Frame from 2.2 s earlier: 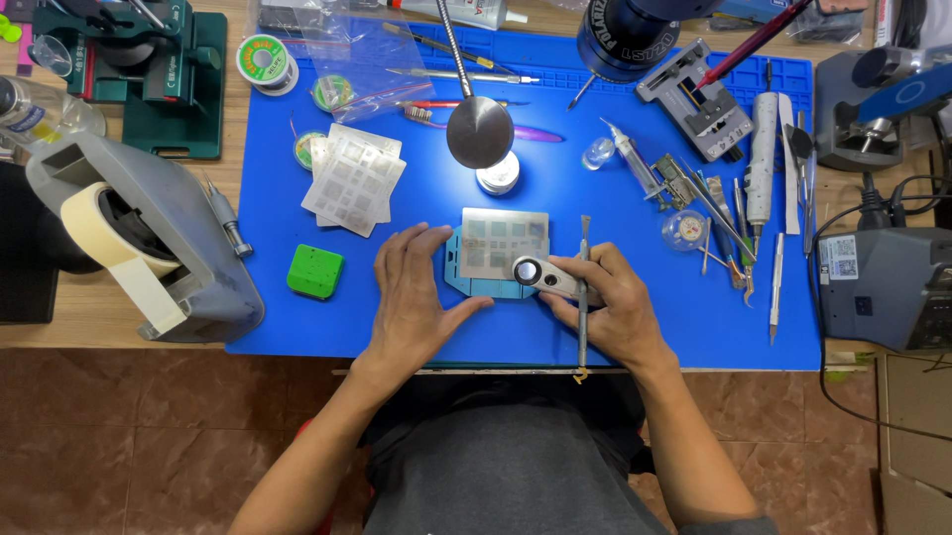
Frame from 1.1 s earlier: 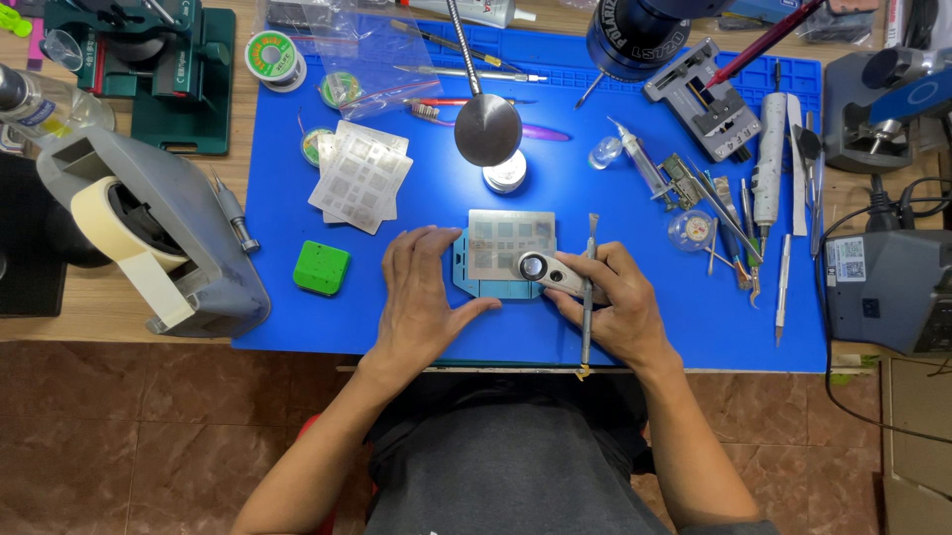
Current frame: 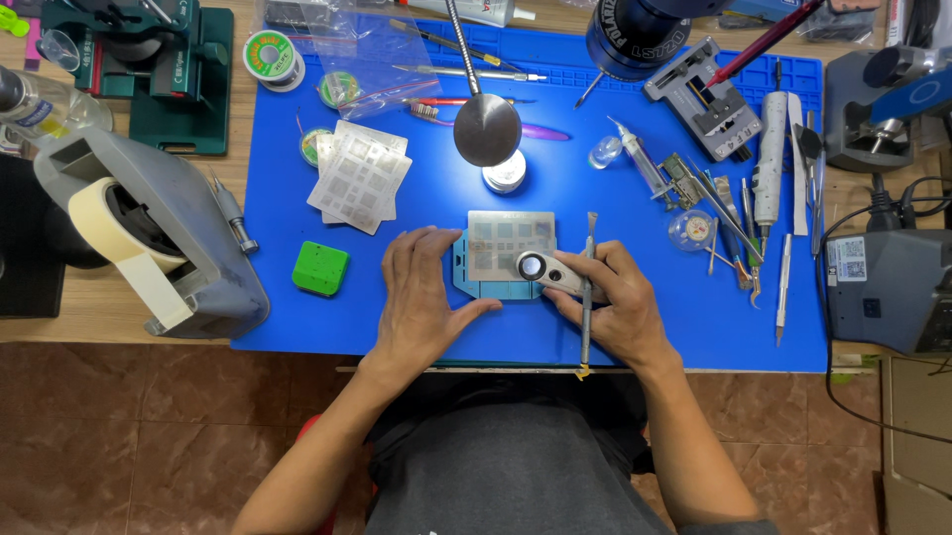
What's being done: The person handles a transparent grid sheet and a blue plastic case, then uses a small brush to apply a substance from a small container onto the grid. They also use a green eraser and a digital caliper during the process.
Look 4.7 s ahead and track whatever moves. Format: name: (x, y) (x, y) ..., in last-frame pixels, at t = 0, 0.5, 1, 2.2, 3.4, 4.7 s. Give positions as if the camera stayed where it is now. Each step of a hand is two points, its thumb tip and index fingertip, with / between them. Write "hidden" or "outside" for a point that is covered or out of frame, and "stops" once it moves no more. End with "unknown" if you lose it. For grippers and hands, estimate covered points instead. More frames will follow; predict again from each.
white handheld magnifier loupe: (556, 275) (614, 246) (608, 253) (566, 270) (629, 243) (629, 243)
grey metal blade tool with yellow end: (588, 297) (632, 287) (629, 290) (594, 297) (600, 339) (572, 350)
right hand: (552, 288)/(558, 254) (597, 255)/(620, 228) (591, 263)/(614, 231) (562, 282)/(573, 249) (565, 294)/(567, 276) (545, 303)/(542, 296)

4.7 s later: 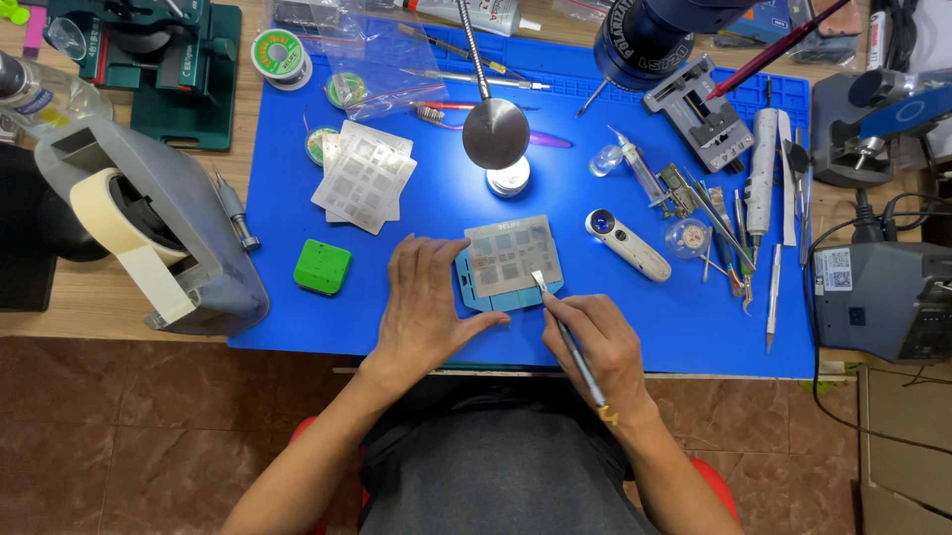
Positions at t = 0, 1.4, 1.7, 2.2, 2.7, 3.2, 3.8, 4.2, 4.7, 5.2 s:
grey metal blade tool with yellow end: (574, 351) (589, 321) (576, 308) (588, 297) (586, 300) (591, 330) (572, 343) (576, 343) (579, 331) (593, 327)
right hand: (548, 305)/(545, 297) (552, 283)/(545, 280) (541, 282)/(545, 288) (548, 272)/(548, 276) (548, 276)/(547, 279) (555, 289)/(549, 281) (546, 304)/(543, 287) (552, 305)/(548, 292) (545, 297)/(542, 291) (558, 292)/(553, 286)

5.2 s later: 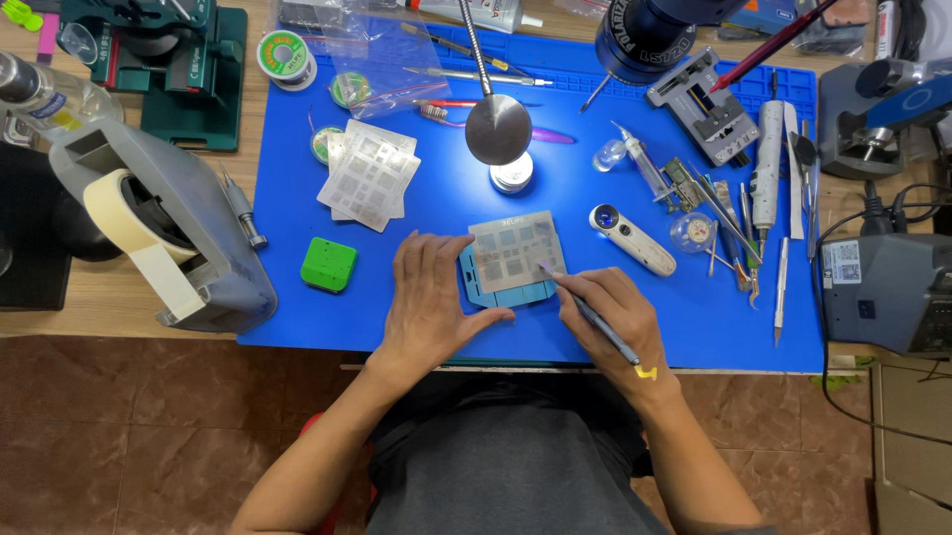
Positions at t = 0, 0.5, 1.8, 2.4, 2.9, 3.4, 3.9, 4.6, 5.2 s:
grey metal blade tool with yellow end: (595, 320) (576, 335) (592, 319) (574, 342) (584, 329) (596, 317) (590, 317) stops
right hand: (560, 285)/(554, 280) (551, 299)/(548, 293) (556, 285)/(552, 284) (548, 304)/(544, 296) (552, 290)/(548, 289) stops

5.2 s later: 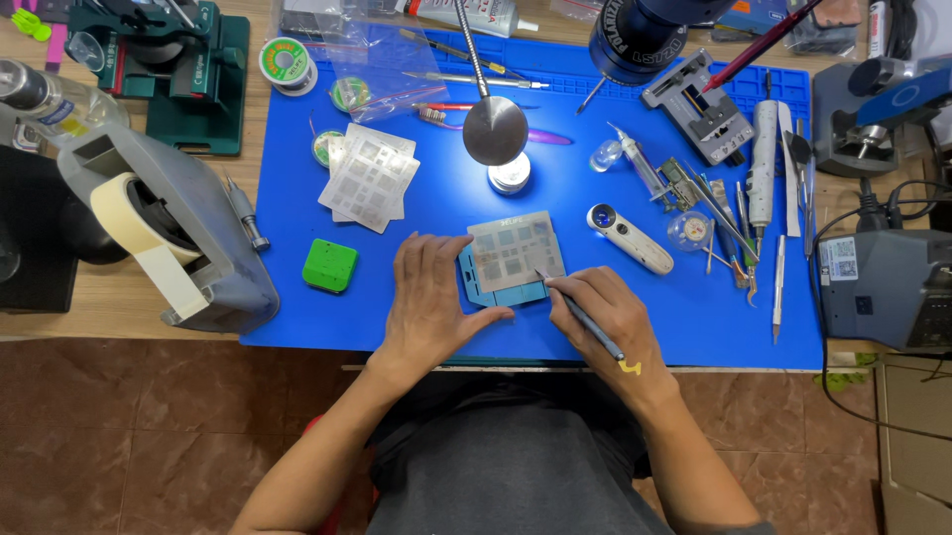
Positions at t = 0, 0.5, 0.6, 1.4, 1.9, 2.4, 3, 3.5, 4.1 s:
white handheld magnifier loupe: (629, 239) (629, 239) (629, 239) (628, 244) (625, 260) (628, 260) (571, 287) (566, 283) (563, 281)
grey metal blade tool with yellow end: (586, 321) (585, 317) (592, 327) (641, 271) (654, 284) (662, 284) (607, 295) (598, 297) (598, 297)
right hand: (550, 287)/(546, 285) (551, 284)/(547, 283) (556, 290)/(551, 291) (612, 255)/(636, 215) (628, 269)/(627, 240) (630, 268)/(641, 249) (559, 300)/(581, 274) (554, 295)/(566, 265) (554, 294)/(565, 264)

